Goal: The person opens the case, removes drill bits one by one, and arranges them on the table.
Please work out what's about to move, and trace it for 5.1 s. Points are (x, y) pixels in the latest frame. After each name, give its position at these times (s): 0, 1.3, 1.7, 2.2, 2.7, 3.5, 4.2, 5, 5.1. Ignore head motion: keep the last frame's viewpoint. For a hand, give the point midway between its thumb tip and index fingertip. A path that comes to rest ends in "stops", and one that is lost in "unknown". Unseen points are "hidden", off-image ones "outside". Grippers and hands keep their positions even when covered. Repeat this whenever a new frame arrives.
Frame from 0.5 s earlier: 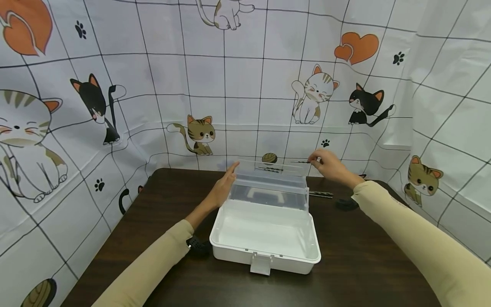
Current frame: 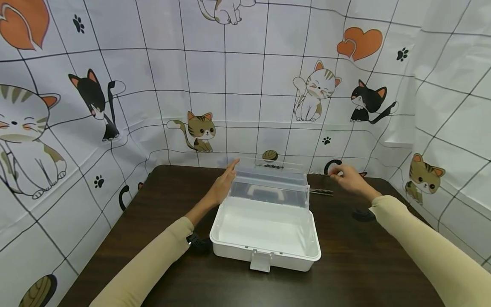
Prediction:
dark metal twist drill bit: (322, 176) (319, 190) stops
dark metal twist drill bit: hidden hidden hidden (270, 166) (270, 166) (270, 166) (271, 166) (289, 161) (297, 161)
right hand: (326, 176) (324, 194) (324, 194) (319, 176) (287, 158) (273, 168) (277, 169) (295, 162) (300, 162)

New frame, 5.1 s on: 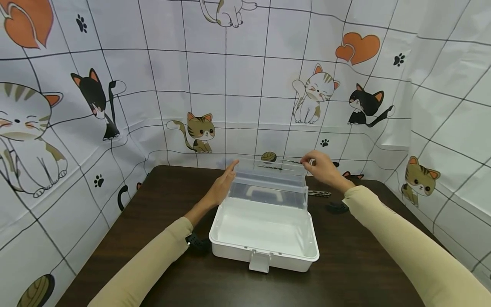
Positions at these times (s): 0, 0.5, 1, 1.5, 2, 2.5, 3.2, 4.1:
dark metal twist drill bit: (296, 162) (317, 173) (319, 191) stops
right hand: (299, 163) (321, 175) (325, 192) (324, 195) (323, 196) (324, 196) (295, 163) (275, 170)

